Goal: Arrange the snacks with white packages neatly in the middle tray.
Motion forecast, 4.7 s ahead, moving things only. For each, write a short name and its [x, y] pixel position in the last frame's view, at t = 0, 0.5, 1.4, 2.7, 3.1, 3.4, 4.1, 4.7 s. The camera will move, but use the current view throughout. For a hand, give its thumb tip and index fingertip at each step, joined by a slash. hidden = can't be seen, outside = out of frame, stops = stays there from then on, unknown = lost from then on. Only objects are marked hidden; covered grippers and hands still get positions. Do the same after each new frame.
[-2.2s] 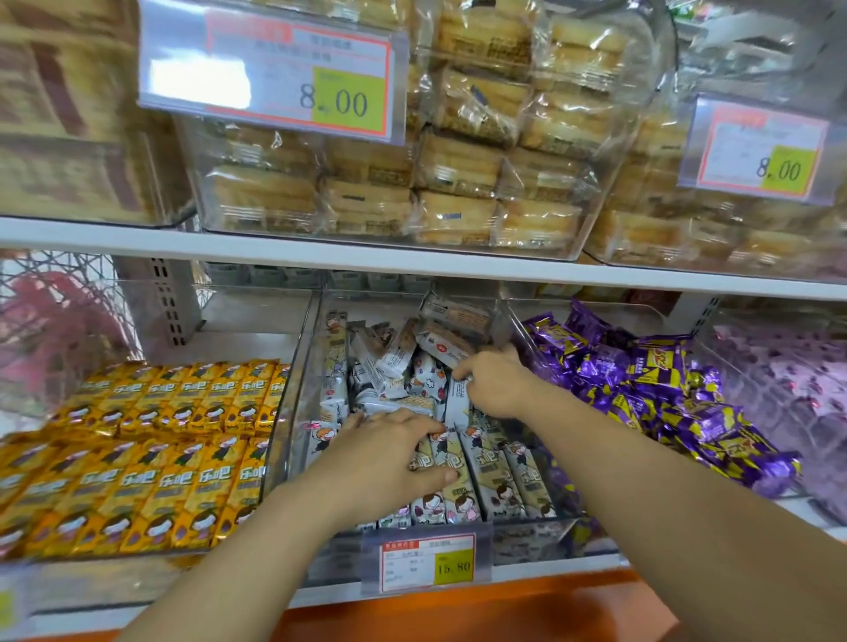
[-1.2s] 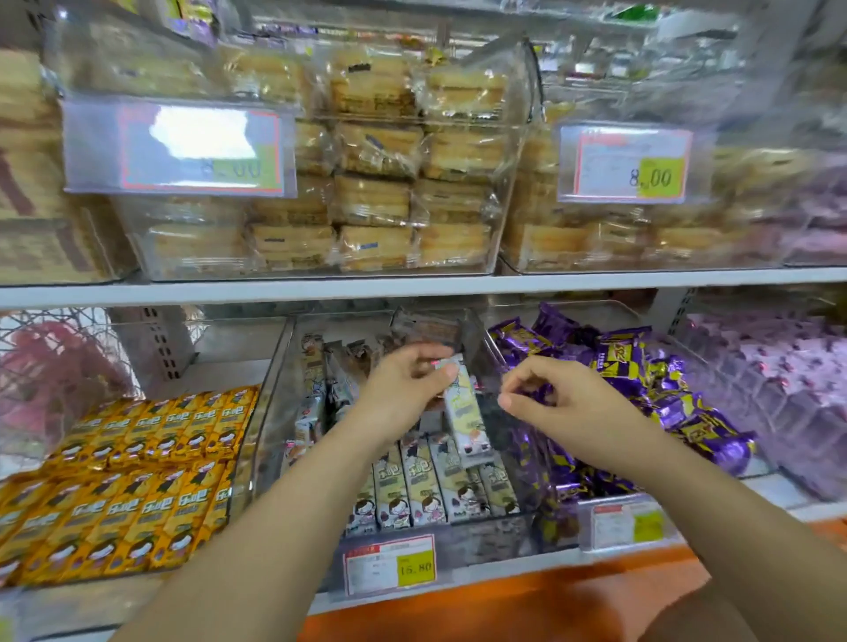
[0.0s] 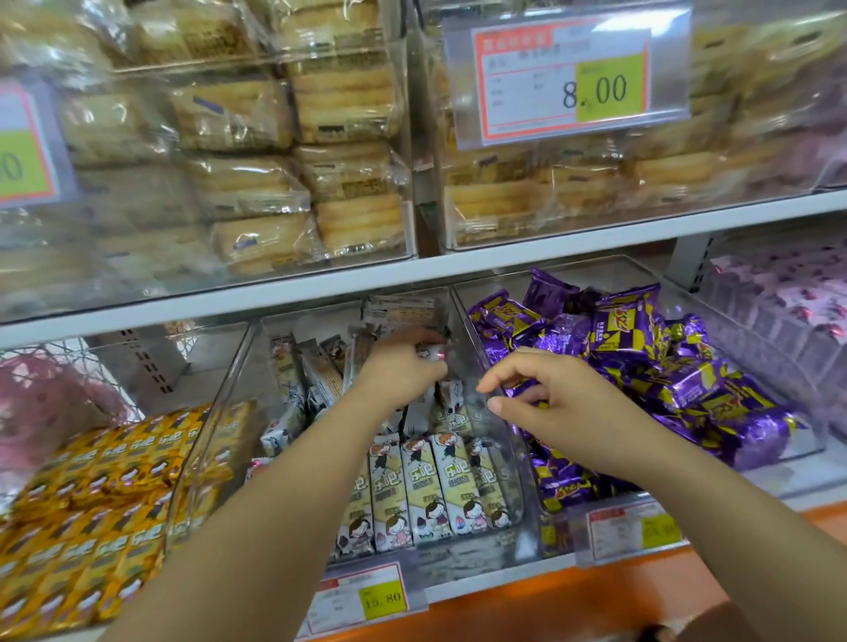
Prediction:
white snack packet: [431, 352] [435, 372] [489, 484] [481, 477] stops
white snack packet: hidden hidden hidden [427, 365] [454, 397] stops
left hand: [450, 357]/[448, 334] [407, 342]/[413, 350] [491, 462]/[482, 419] [407, 350]/[430, 335] [443, 362]/[447, 356] [434, 387]/[440, 363] [418, 400]/[429, 381] [421, 391]/[417, 379]
right hand: [484, 400]/[474, 396] [485, 396]/[472, 394] [491, 397]/[480, 396] [476, 369]/[468, 368] [474, 371]/[466, 369] [474, 370]/[466, 371] [472, 372]/[465, 370] [467, 371]/[461, 372]

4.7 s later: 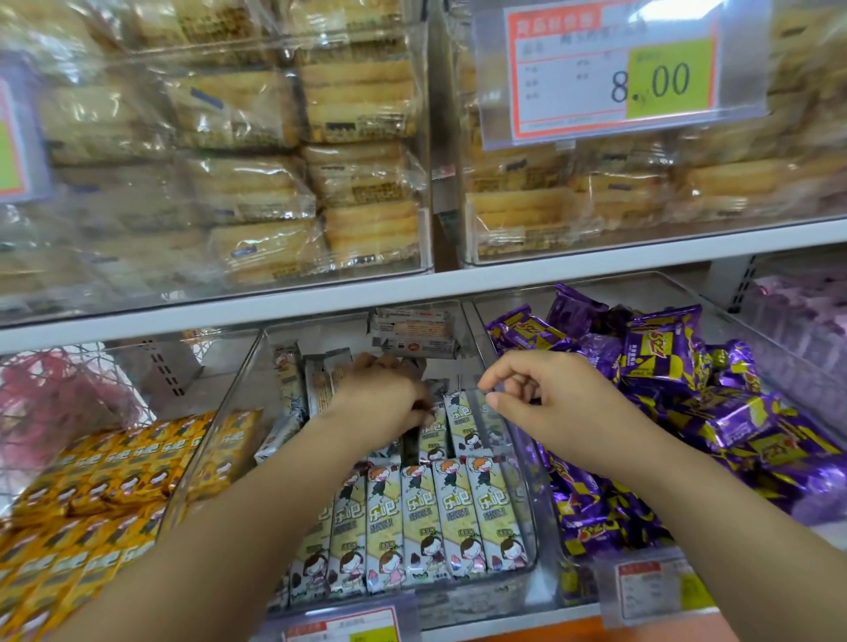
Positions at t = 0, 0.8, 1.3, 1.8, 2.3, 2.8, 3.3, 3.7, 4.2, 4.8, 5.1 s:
white snack packet: hidden [387, 417] [399, 423] [402, 435] stops
white snack packet: hidden hidden hidden [408, 375] [408, 375] [385, 369] [444, 405] [462, 412] [448, 414] stops
white snack packet: hidden hidden hidden hidden hidden hidden hidden hidden [402, 381] [412, 418] [411, 418]
left hand: [435, 410]/[430, 396] [350, 393]/[399, 382] [418, 398]/[408, 359] [398, 395]/[391, 389] [391, 386]/[393, 392] [364, 343]/[366, 348] [413, 342]/[421, 339] [462, 398]/[461, 355] [354, 405]/[342, 389] [419, 407]/[414, 394] [416, 393]/[411, 391]
right hand: [485, 394]/[479, 395] [483, 397]/[478, 399] [482, 398]/[478, 404] [480, 397]/[473, 401] [480, 400]/[477, 406] [478, 400]/[474, 402] [483, 403]/[475, 405] [482, 403]/[476, 406] [478, 400]/[469, 403] [460, 392]/[448, 383] [459, 388]/[447, 380]

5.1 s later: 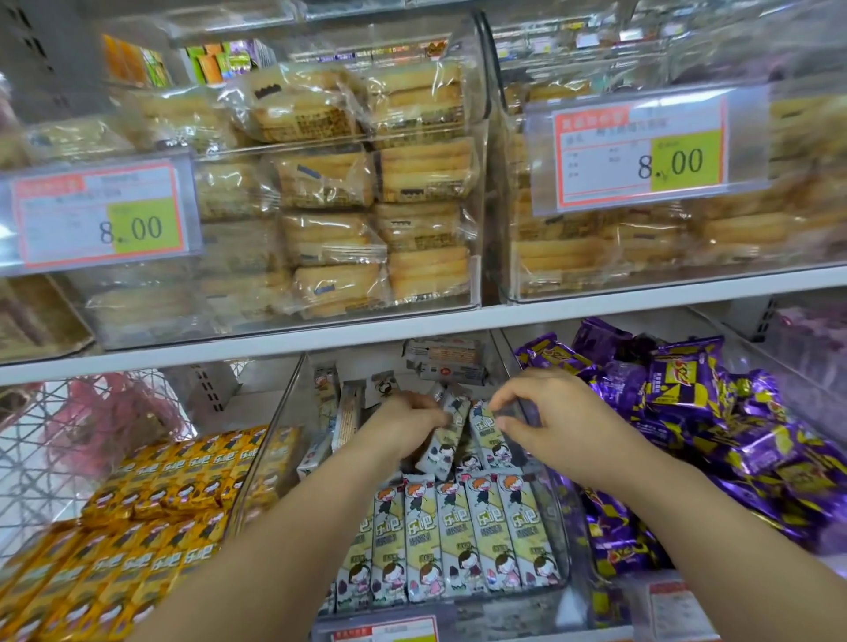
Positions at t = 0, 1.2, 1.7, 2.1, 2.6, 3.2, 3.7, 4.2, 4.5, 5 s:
white snack packet: [443, 437] [461, 429] stops
white snack packet: [447, 369] [439, 374] [410, 496] [392, 516] [396, 506] [401, 525] [477, 516] [473, 511] stops
white snack packet: [443, 352] [441, 360] [412, 532] [409, 562] [472, 536] [462, 542] [517, 530] hidden hidden hidden
bunch of white snack packets: hidden hidden hidden hidden hidden hidden hidden [366, 469] [374, 457] [374, 438]
left hand: [447, 414]/[442, 412] [412, 361]/[395, 350] [406, 557]/[416, 464] [395, 545]/[401, 482] [379, 532]/[407, 475] [364, 491]/[426, 486] [466, 525]/[475, 471] [285, 436]/[297, 412] stops
right hand: [491, 409]/[480, 402] [488, 395]/[477, 364] [446, 544]/[430, 477] [426, 556]/[410, 496] [510, 485]/[455, 464] [499, 504]/[431, 480] [465, 509]/[442, 463] [375, 475]/[368, 440] [381, 473]/[364, 428] [380, 450]/[367, 405]

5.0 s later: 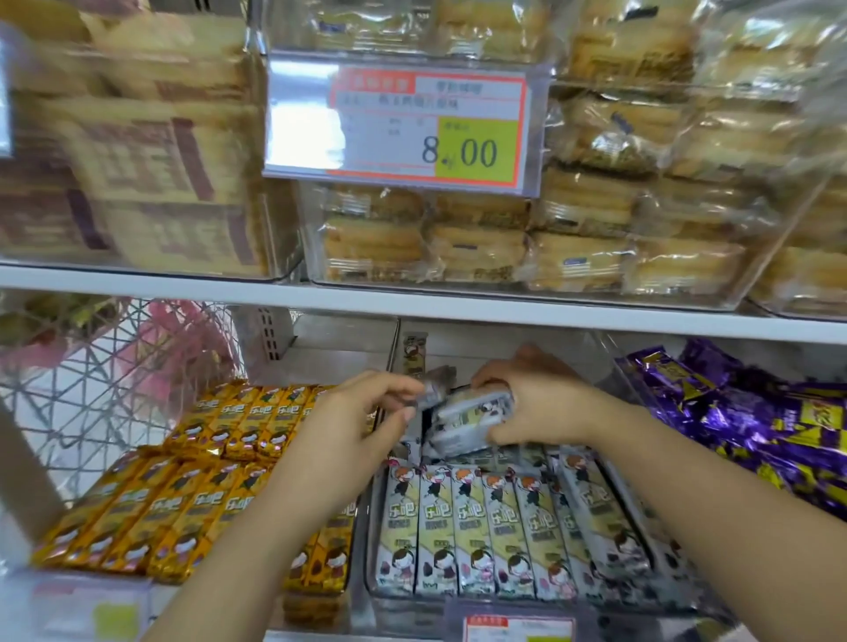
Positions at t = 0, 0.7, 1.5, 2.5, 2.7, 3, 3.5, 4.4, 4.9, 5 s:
bunch of white snack packets: [470, 421] [476, 525] stops
white snack packet: hidden [496, 434] [476, 394] [505, 409] [505, 422] [510, 440] [508, 439] [508, 439] hidden hidden
white snack packet: hidden hidden hidden hidden hidden hidden hidden [533, 376] [570, 420] [575, 440]
left hand: [413, 408]/[434, 388] [445, 476]/[460, 438] [405, 416]/[420, 394] [505, 402]/[493, 334] [500, 411]/[490, 372] [510, 432]/[497, 401] [484, 398]/[493, 395] [486, 345]/[485, 359] [510, 402]/[527, 400] [515, 418]/[536, 404]
right hand: [486, 436]/[468, 387] [495, 474]/[483, 413] [471, 398]/[466, 376] [602, 406]/[588, 384] [607, 414]/[588, 397] [604, 415]/[587, 395] [605, 419]/[589, 398] [605, 423]/[587, 402] [612, 431]/[592, 407] [614, 431]/[596, 410]

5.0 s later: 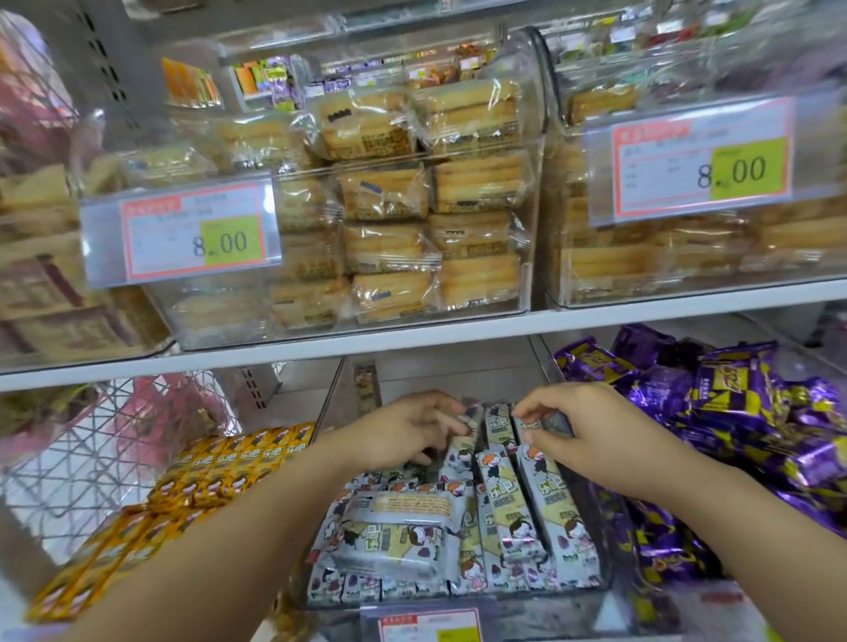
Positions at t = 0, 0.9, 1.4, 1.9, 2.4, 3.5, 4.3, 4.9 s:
white snack packet: [508, 503] [511, 506] [473, 455] [452, 438] [451, 440] hidden hidden hidden
white snack packet: hidden [419, 423] [420, 422] [421, 422] [422, 422] [504, 426] [520, 504] [520, 504]
white snack packet: hidden [390, 424] hidden hidden hidden [439, 443] [407, 426] [421, 449]
left hand: [445, 428]/[464, 412] [536, 540]/[533, 441] [488, 484]/[485, 402] [463, 456]/[463, 396] [422, 453]/[405, 399] [473, 439]/[473, 413] [409, 383]/[398, 361] [420, 424]/[432, 416]
right hand: [516, 427]/[502, 410] [517, 433]/[499, 414] [524, 430]/[508, 410] [519, 429]/[503, 409] [516, 428]/[500, 408] [493, 390]/[497, 364] [456, 426]/[445, 416] [484, 415]/[475, 405]

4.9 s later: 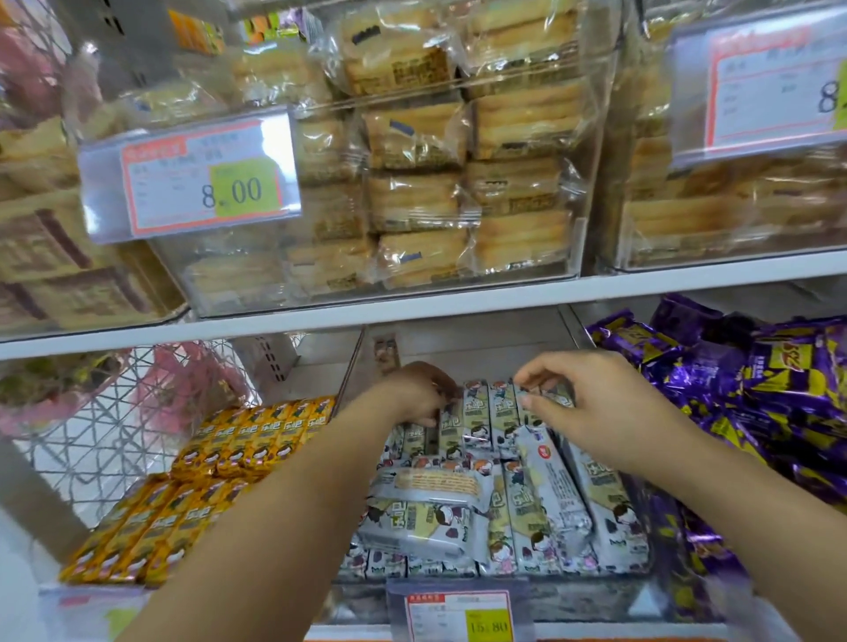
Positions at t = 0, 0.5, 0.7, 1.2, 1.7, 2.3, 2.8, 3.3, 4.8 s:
white snack packet: [450, 426] [471, 407] stops
white snack packet: hidden hidden hidden hidden hidden hidden [462, 368] [449, 417] [442, 417]
left hand: [443, 400]/[454, 392] [434, 362]/[420, 367] [443, 369]/[427, 364] [422, 388]/[449, 375] [426, 387]/[440, 354] [420, 397]/[449, 363] [427, 382]/[442, 355] [414, 395]/[422, 367] [488, 368]/[495, 356]
right hand: [514, 392]/[505, 381] [513, 386]/[500, 377] [512, 391]/[500, 380] [515, 396]/[505, 388] [533, 395]/[514, 389] [540, 393]/[522, 390] [532, 394]/[514, 391] [534, 398]/[517, 393] [530, 411]/[512, 400]

